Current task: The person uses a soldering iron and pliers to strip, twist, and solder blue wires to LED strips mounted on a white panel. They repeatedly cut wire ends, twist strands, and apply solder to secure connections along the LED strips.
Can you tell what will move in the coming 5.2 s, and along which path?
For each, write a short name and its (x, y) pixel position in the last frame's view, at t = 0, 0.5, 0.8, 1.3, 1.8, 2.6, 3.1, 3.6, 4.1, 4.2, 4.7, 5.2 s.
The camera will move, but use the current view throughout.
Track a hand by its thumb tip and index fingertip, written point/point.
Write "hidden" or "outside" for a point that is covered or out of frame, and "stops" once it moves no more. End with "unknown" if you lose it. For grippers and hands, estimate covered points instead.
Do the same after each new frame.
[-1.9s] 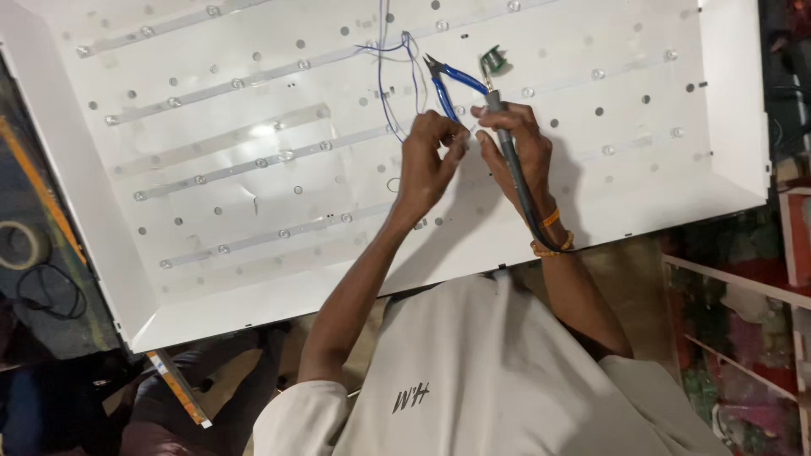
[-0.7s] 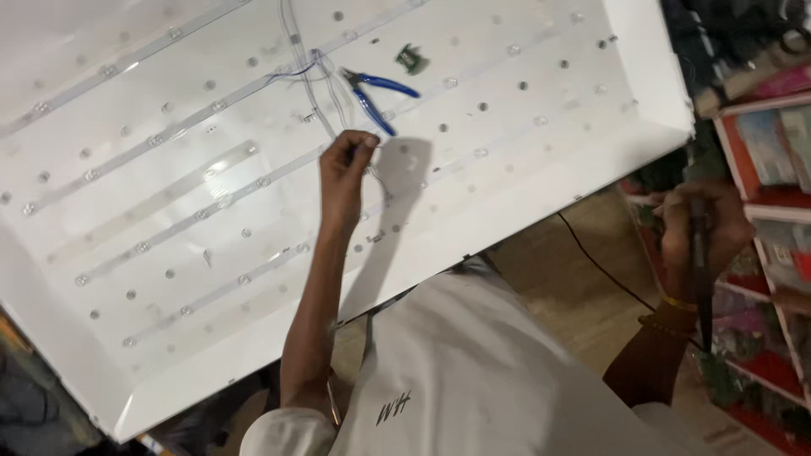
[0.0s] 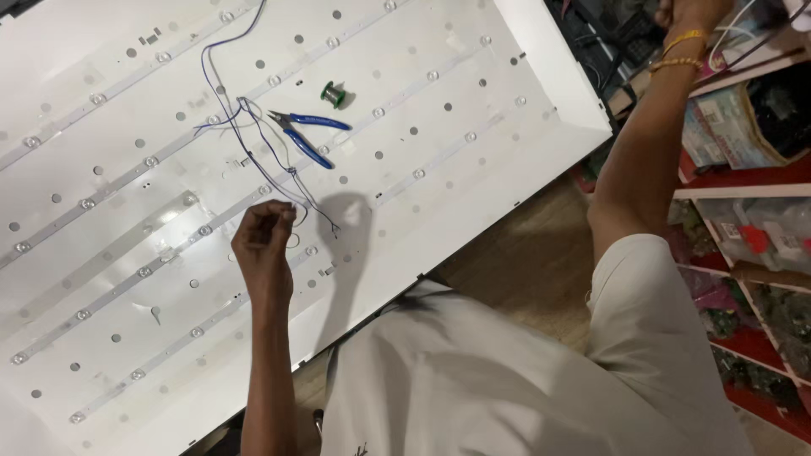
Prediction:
long blue and white lead wire: (237, 133) (242, 128) (253, 141) (271, 153) (265, 167) (224, 163) (222, 166) (224, 165) (195, 139) stops
short blue connecting wire: (241, 108) (241, 108) (241, 108) (241, 108) (241, 108) (205, 99) (183, 97) (184, 94) (193, 88) (195, 87) (193, 91) (199, 94)
left hand: (287, 210)/(283, 209) (295, 215)/(290, 215) (311, 199)/(310, 196) (337, 188)/(334, 183) (254, 173)/(254, 166) (203, 128)/(213, 126) (206, 125)/(221, 127) (216, 122)/(228, 120) (241, 135)/(239, 133) (239, 135)/(244, 134) (227, 131)/(236, 127) (229, 133)/(242, 129)
right hand: outside outside outside (346, 184)/(337, 179) (323, 167)/(326, 167) (230, 127)/(230, 122) (229, 108)/(231, 105) (227, 104)/(228, 98) (238, 105)/(233, 99) (238, 105)/(234, 97) (256, 127)/(255, 122) (253, 129)/(251, 122)

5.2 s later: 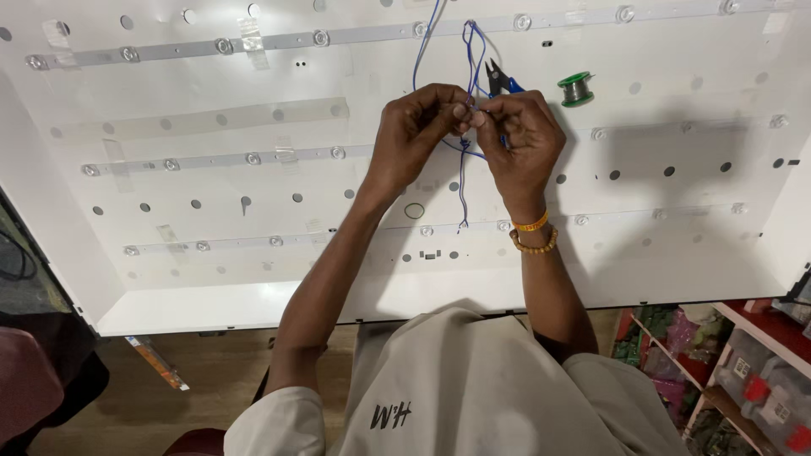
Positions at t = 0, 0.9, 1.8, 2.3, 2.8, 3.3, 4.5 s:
long blue and white lead wire: (414, 79) (423, 73) (427, 74) stops
left hand: (459, 106)/(468, 104) (454, 109)/(458, 103) (453, 108)/(467, 84) (452, 87)/(455, 107) (456, 109)/(462, 91) (441, 94)/(450, 106) (457, 109)/(464, 90)
right hand: (479, 111)/(486, 107) (469, 111)/(478, 72) (480, 97)/(480, 88) stops

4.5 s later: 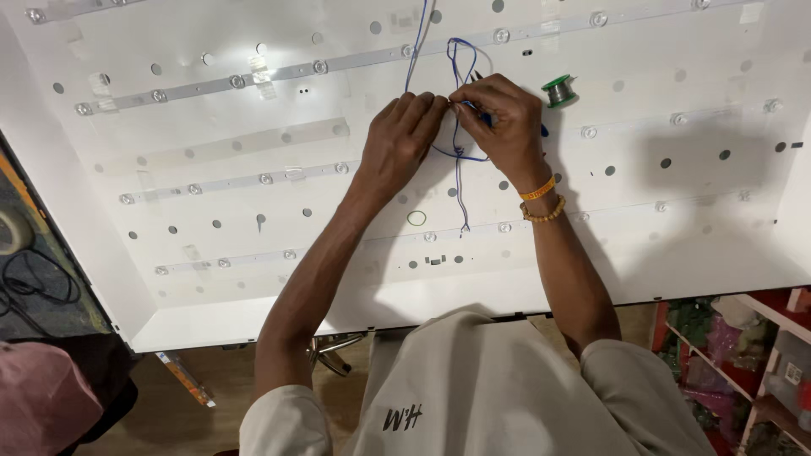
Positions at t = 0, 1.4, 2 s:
left hand: (438, 116)/(441, 97) (456, 114)/(466, 100) (436, 122)/(427, 131)
right hand: (457, 103)/(454, 95) (469, 116)/(469, 101) (471, 115)/(474, 109)

